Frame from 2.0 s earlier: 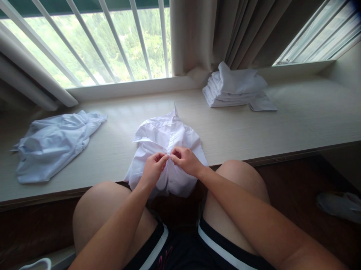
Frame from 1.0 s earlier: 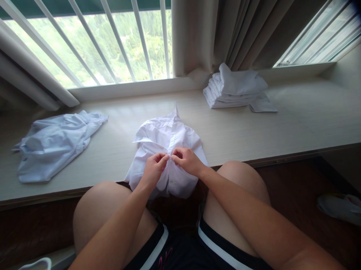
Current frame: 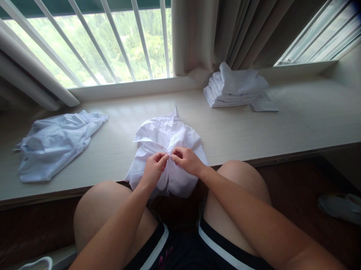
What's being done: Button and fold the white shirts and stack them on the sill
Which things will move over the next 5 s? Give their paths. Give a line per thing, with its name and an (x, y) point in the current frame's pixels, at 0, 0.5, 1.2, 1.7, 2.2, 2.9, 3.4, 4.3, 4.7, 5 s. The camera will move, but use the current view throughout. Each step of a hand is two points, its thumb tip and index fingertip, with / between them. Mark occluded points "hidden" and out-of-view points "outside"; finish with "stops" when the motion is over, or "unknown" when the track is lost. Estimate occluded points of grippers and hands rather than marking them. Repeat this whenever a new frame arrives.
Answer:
left hand: (170, 155)/(169, 160) (170, 155)/(169, 160) (172, 156)/(170, 158) (172, 155)/(170, 159) (162, 163)/(159, 163) (159, 163)/(155, 167) (160, 156)/(164, 156) (162, 153)/(154, 156) (159, 150)/(158, 154) (155, 149)/(154, 151)
right hand: (171, 156)/(174, 159) (172, 156)/(174, 159) (172, 155)/(173, 159) (172, 155)/(174, 159) (180, 159)/(185, 157) (179, 157)/(184, 156) (174, 148)/(180, 143) (181, 146)/(182, 149) (180, 142)/(180, 146) (176, 141)/(177, 145)

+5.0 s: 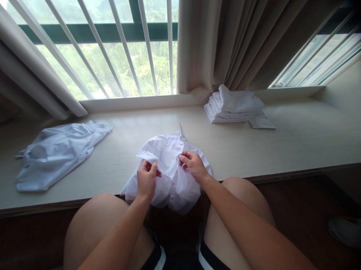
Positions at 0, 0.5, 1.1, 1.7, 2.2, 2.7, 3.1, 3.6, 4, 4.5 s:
left hand: (158, 162)/(156, 164) (168, 166)/(168, 171) (169, 165)/(170, 168) (171, 165)/(167, 168) (169, 168)/(168, 166) (169, 166)/(169, 165) (169, 167)/(169, 167) stops
right hand: (178, 156)/(179, 159) (171, 163)/(174, 168) (171, 163)/(172, 166) (171, 164)/(171, 166) (170, 166)/(170, 168) (173, 166)/(170, 166) (172, 168)/(169, 167) (171, 168)/(170, 168) stops

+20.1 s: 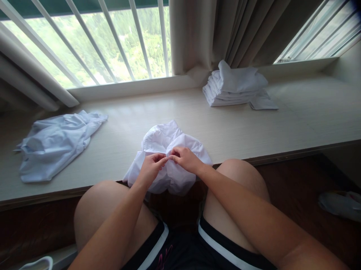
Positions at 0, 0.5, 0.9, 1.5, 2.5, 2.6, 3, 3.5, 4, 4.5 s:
white button-up shirt: (168, 157) (168, 158) (168, 159) (169, 160) (169, 161) (169, 161) (170, 162) (170, 163) (170, 164) (170, 166)
left hand: (170, 157)/(170, 160) (170, 158)/(170, 162) (151, 154)/(153, 151) (156, 155)/(156, 155) (158, 150)/(155, 154) (159, 151)/(155, 155) (160, 151)/(157, 156) (158, 151)/(158, 155) (165, 156)/(166, 159) (168, 157)/(169, 155)
right hand: (169, 156)/(171, 159) (171, 153)/(173, 155) (178, 148)/(177, 145) (180, 149)/(175, 143) (177, 149)/(175, 142) (177, 150)/(174, 144) (177, 149)/(176, 149) (173, 146)/(170, 148) (170, 152)/(167, 152) (167, 155)/(170, 151)

